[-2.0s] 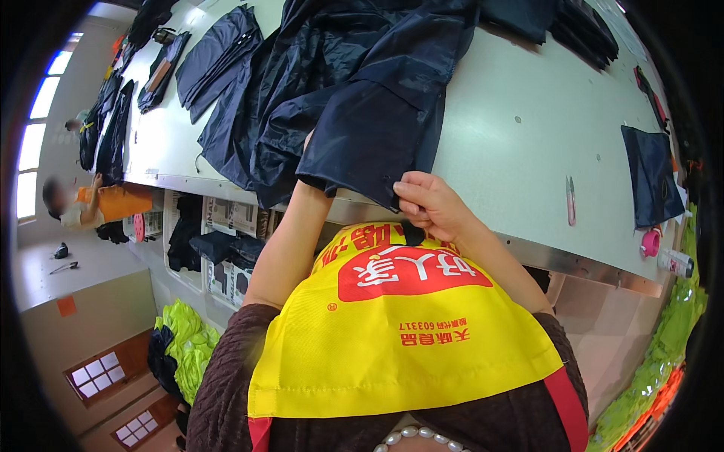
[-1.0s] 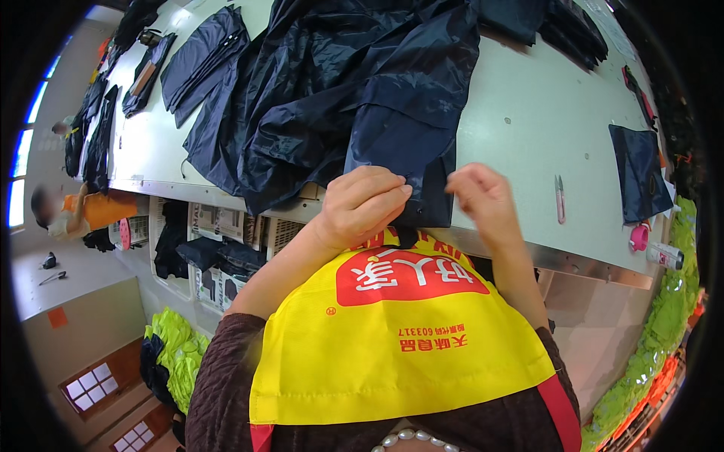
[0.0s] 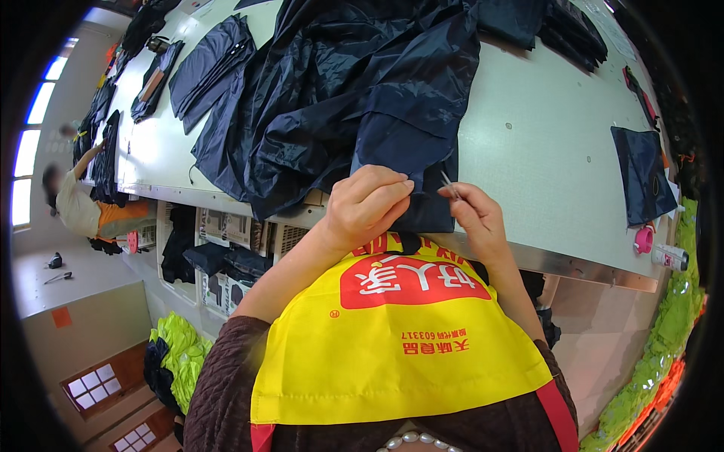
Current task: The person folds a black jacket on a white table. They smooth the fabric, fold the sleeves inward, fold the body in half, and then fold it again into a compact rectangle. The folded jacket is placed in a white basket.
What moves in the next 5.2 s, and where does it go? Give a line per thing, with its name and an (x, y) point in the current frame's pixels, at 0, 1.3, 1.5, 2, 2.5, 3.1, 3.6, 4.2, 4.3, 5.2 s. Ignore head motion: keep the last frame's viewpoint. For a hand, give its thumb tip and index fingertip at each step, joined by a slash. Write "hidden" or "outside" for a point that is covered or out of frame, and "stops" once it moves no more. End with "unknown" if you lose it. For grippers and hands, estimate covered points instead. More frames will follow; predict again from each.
dark navy rain jacket: (348, 102) (290, 112) (287, 109) (264, 162) (196, 269) (193, 77) (344, 78) (345, 99) (345, 106) (331, 100)
pink thread snips: (451, 189) (588, 208) stops
left hand: (404, 193)/(407, 188) (229, 177)/(235, 173) (301, 118)/(299, 94) (288, 240)/(292, 225) (109, 349)/(106, 349) (112, 122)/(95, 116) (318, 170)/(291, 142) (265, 158)/(256, 139) (256, 164)/(250, 153) (380, 129)/(380, 129)
right hand: (450, 206)/(444, 191) (492, 128)/(488, 124) (400, 79)/(395, 88) (367, 254)/(381, 236) (286, 217)/(287, 208) unknown

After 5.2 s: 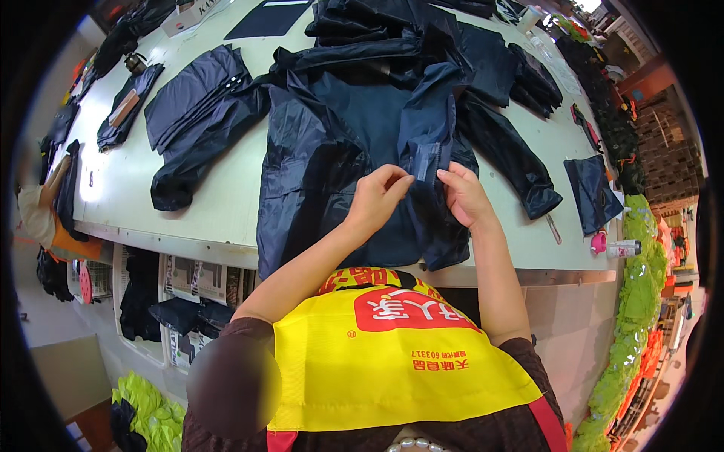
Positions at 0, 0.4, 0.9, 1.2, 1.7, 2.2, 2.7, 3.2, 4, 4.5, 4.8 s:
left hand: (412, 183)/(407, 183) (418, 186)/(410, 192) (415, 188)/(416, 194) (414, 187)/(417, 194) (412, 174)/(412, 177) (413, 220)/(411, 231) (452, 202)/(444, 210) (401, 239)/(386, 231) (375, 270)/(367, 255) (360, 211)/(368, 213) (397, 217)/(399, 217)
right hand: (439, 172)/(430, 165) (423, 171)/(426, 160) (427, 207)/(427, 194) (428, 206)/(426, 193) (427, 229)/(428, 229) (411, 249)/(415, 241) (422, 255)/(394, 225) (426, 230)/(421, 236) (377, 216)/(380, 205) (395, 208)/(391, 197) (420, 204)/(417, 193)

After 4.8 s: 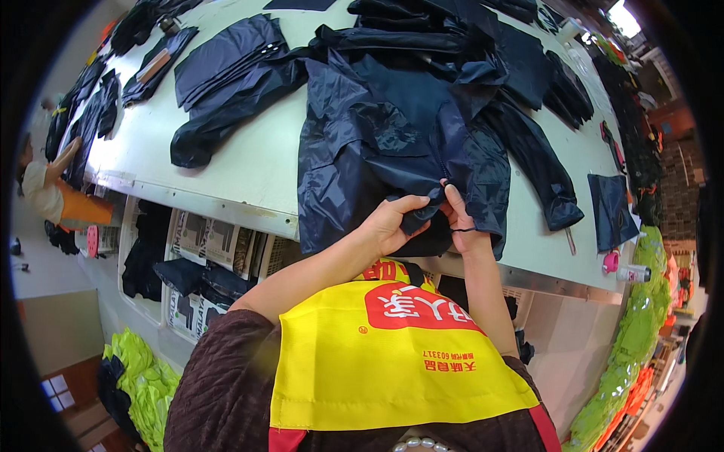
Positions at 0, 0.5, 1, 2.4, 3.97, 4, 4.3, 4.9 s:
dark navy rain jacket: (402, 136) (408, 130) (405, 129) (420, 134) (371, 153) (369, 154) (367, 134) (365, 172)
left hand: (424, 196)/(425, 198) (440, 193)/(438, 200) (445, 179)/(446, 181) (428, 208)/(426, 204) (253, 149)/(251, 146) (250, 149)/(249, 146) (199, 171)/(203, 169) (227, 178)/(225, 182)
right hand: (448, 188)/(446, 177) (453, 189)/(457, 175) (459, 193)/(455, 189) (440, 228)/(448, 218) (450, 134)/(455, 121) (442, 131)/(449, 118) (524, 119)/(518, 114) (415, 188)/(418, 168)

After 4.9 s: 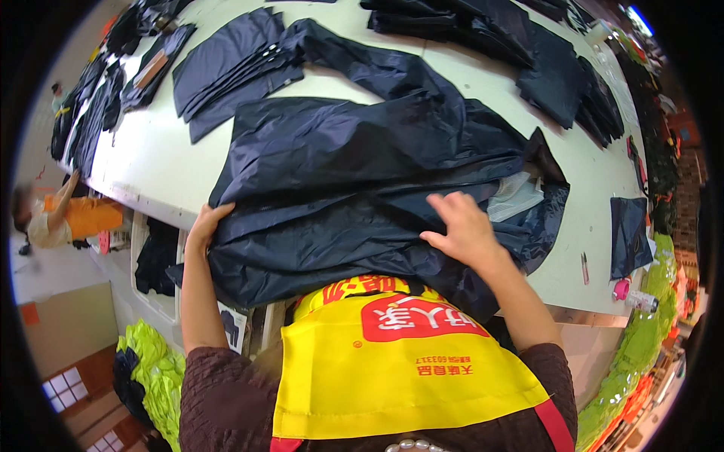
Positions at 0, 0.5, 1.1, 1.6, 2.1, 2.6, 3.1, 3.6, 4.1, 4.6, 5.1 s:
dark navy rain jacket: (379, 192) (338, 210) (368, 203) (379, 208) (370, 210) (372, 213) (378, 212) (376, 205) (367, 204) stops
left hand: (232, 204)/(231, 204) (225, 217)/(232, 198) (230, 217)/(229, 193) (252, 203)/(254, 190) (257, 234)/(258, 192) (282, 254)/(281, 212) (273, 225)/(273, 209) (249, 210)/(252, 198) (252, 199)/(237, 189) (335, 219)/(316, 217) (324, 218)/(321, 213)
right hand: (432, 227)/(437, 205) (376, 255)/(376, 248) (258, 224)/(272, 217) (329, 220)/(344, 223) (340, 228)/(351, 230) (331, 232)/(336, 238) (371, 238)/(380, 242) (364, 220)/(376, 218) (353, 195)/(351, 203) (351, 199)/(345, 209) (350, 195)/(357, 203)

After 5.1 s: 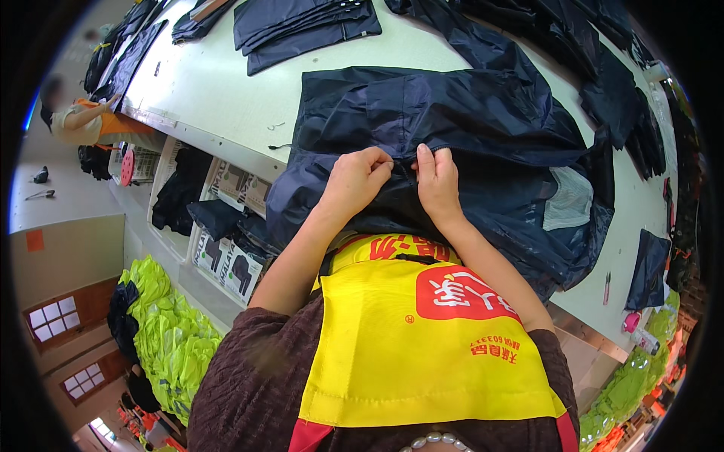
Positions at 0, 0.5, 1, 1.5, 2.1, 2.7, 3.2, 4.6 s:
dark navy rain jacket: (436, 164) (435, 163) (439, 162) (437, 165) (450, 168) (460, 166) (471, 164) (508, 183)
left hand: (387, 165)/(383, 161) (385, 154)/(380, 128) (411, 163)/(419, 163) (415, 164)/(420, 168) (430, 170)/(429, 171) (438, 165)/(442, 174) (454, 172)/(448, 189) (436, 196)/(433, 201)
right hand: (418, 148)/(422, 159) (439, 136)/(435, 155) (447, 136)/(445, 141) (439, 174)/(437, 168) (445, 170)/(446, 177) (450, 181)/(453, 190) (450, 187)/(451, 191) (605, 291)/(612, 288)

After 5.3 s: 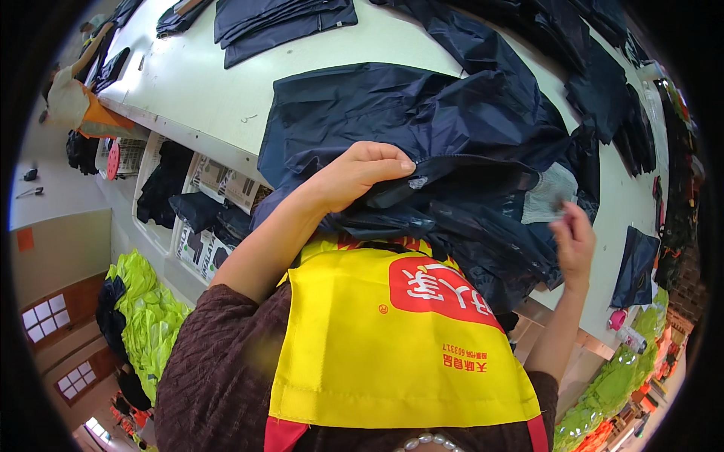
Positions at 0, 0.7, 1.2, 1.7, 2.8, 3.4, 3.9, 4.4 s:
dark navy rain jacket: (424, 164) (416, 165) (417, 167) (420, 172) (422, 162) (390, 117) (382, 123) (376, 119)
pink thread snips: (560, 209) (447, 191) (447, 195) (449, 201) hidden (575, 280) (575, 280) hidden
left hand: (409, 167)/(414, 174) (417, 177)/(421, 185) (419, 185)/(424, 192) (422, 187)/(426, 192) (302, 138)/(292, 153) (244, 0)/(239, 6) (263, 102)/(265, 111) (279, 113)/(270, 122)
right hand: (552, 223)/(562, 204) (452, 206)/(463, 184) (450, 206)/(461, 187) (452, 213)/(463, 196) (582, 181)/(594, 155) (530, 146)/(531, 128) (340, 128)/(342, 110) (337, 115)/(348, 116)

